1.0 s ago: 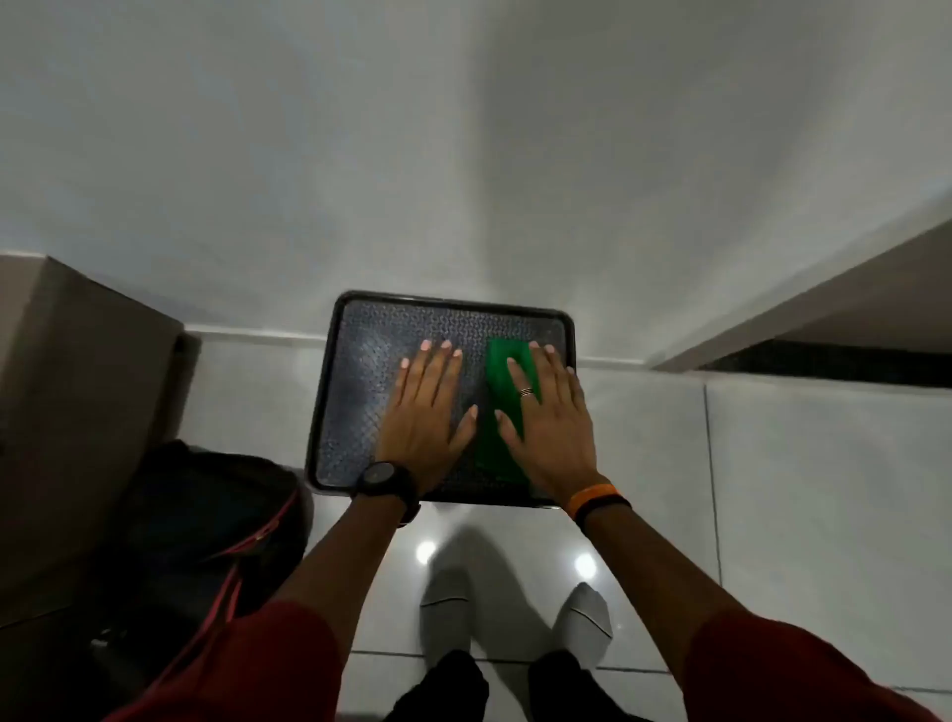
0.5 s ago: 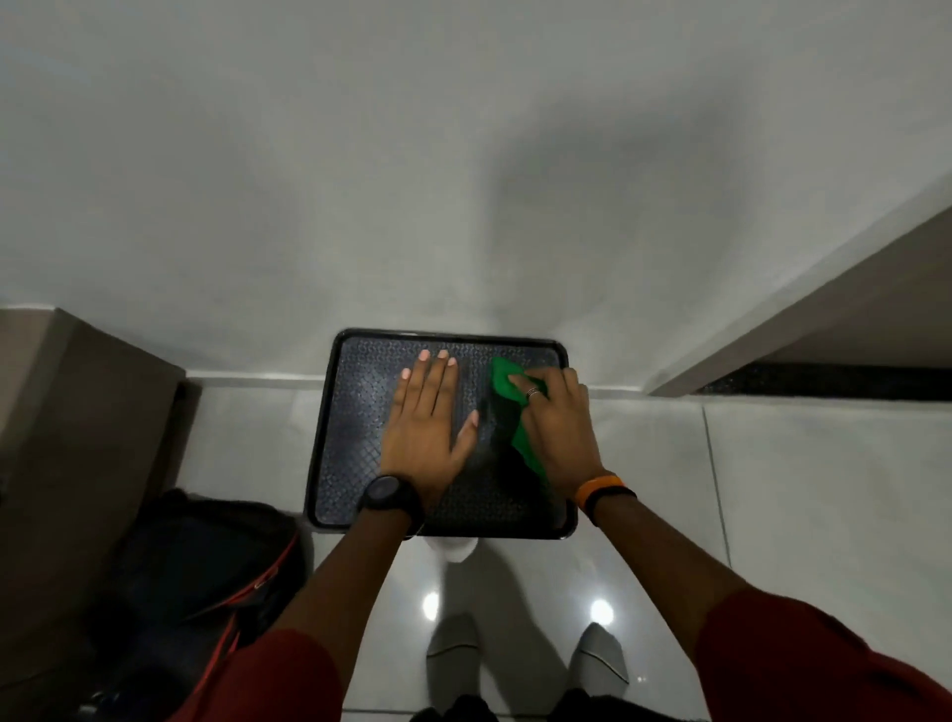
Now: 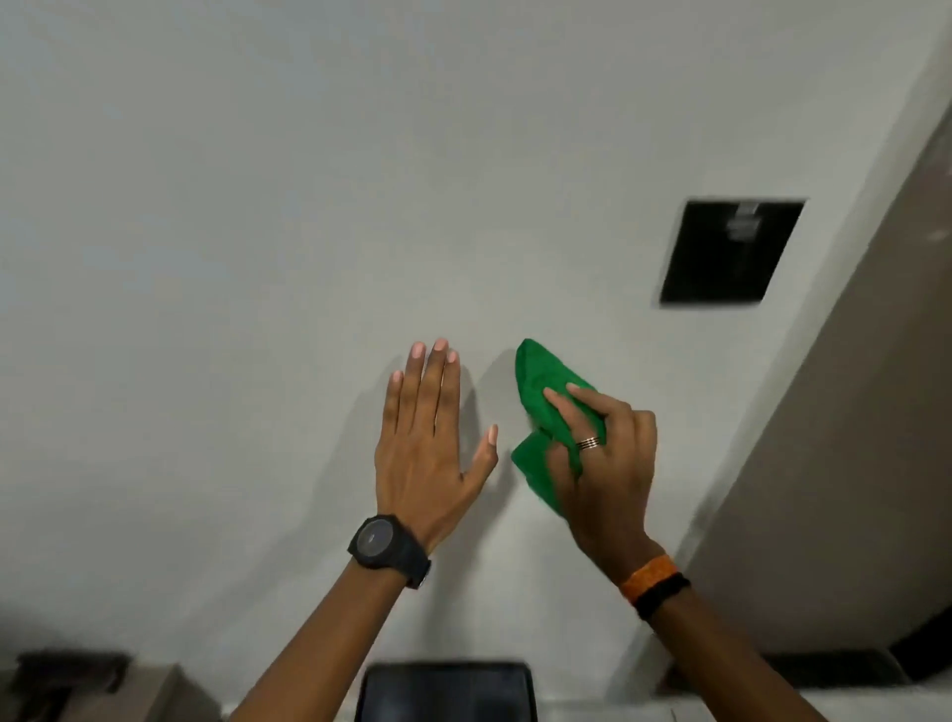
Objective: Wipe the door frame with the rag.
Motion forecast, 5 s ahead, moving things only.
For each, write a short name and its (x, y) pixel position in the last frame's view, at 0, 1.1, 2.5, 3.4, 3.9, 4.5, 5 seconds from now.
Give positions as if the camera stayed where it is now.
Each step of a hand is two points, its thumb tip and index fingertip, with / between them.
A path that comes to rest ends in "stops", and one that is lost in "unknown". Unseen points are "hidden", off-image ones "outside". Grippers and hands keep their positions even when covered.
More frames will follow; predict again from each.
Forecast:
green rag: (553, 424) outside outside outside outside outside outside
left hand: (486, 419)/(444, 351) outside outside outside (908, 27)/outside (868, 85)/outside (853, 147)/(898, 27)
right hand: (568, 432)/(560, 388) outside outside outside outside outside (932, 140)/outside

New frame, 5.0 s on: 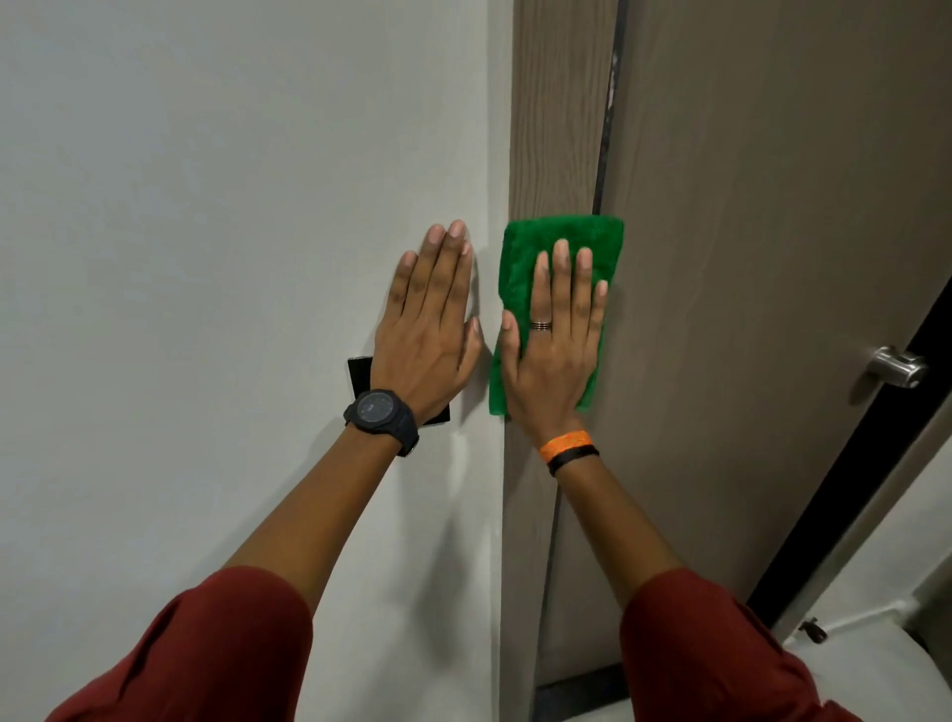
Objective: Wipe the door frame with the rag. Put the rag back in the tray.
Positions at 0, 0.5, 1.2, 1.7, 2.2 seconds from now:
green rag: (553, 316) (550, 338) (548, 336) (540, 485) (375, 685)
left hand: (467, 308)/(456, 233) (461, 340)/(451, 272) (474, 354)/(453, 281) (458, 460)/(439, 389) (327, 703)/(311, 631)
right hand: (518, 302)/(556, 254) (516, 330)/(541, 284) (513, 328)/(533, 290) (525, 471)/(528, 440) (360, 651)/(354, 650)

